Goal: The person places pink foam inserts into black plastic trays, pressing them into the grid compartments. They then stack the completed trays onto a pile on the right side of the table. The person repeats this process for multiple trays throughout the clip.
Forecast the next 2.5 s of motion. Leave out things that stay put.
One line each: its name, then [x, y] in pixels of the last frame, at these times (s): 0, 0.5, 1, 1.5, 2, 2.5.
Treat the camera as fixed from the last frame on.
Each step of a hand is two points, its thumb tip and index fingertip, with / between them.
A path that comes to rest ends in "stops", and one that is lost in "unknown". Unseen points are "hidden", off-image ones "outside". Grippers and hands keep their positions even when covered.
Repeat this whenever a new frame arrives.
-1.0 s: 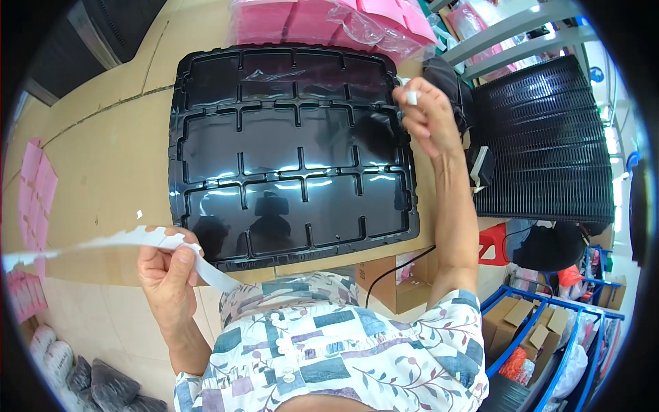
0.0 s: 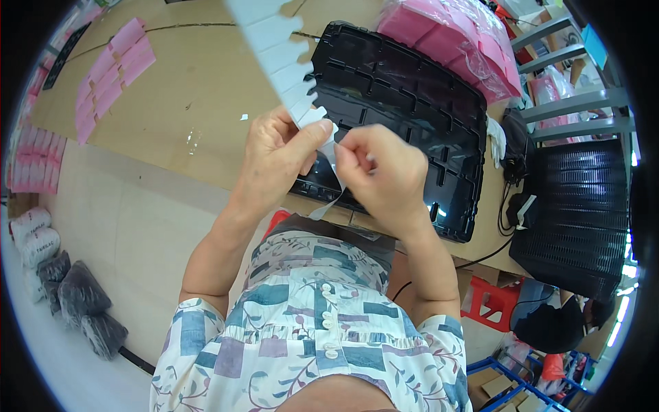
long white label backing strip: [288, 77] [315, 86] [293, 88] [255, 138] [266, 146] [273, 152]
small white adhesive label: hidden hidden [370, 189] [456, 216] [450, 210] [447, 212]
crumpled white paper scrap: [370, 158] [403, 174] [422, 199] hidden hidden hidden
left hand: [323, 132]/[327, 129] [367, 168]/[359, 141] [338, 163]/[324, 129] [330, 198]/[329, 162] [324, 189]/[325, 158] [325, 187]/[325, 157]
right hand: [345, 152]/[349, 151] [369, 163]/[376, 162] [390, 181]/[398, 181] [464, 213]/[466, 210] [455, 208]/[461, 204] [452, 213]/[460, 213]

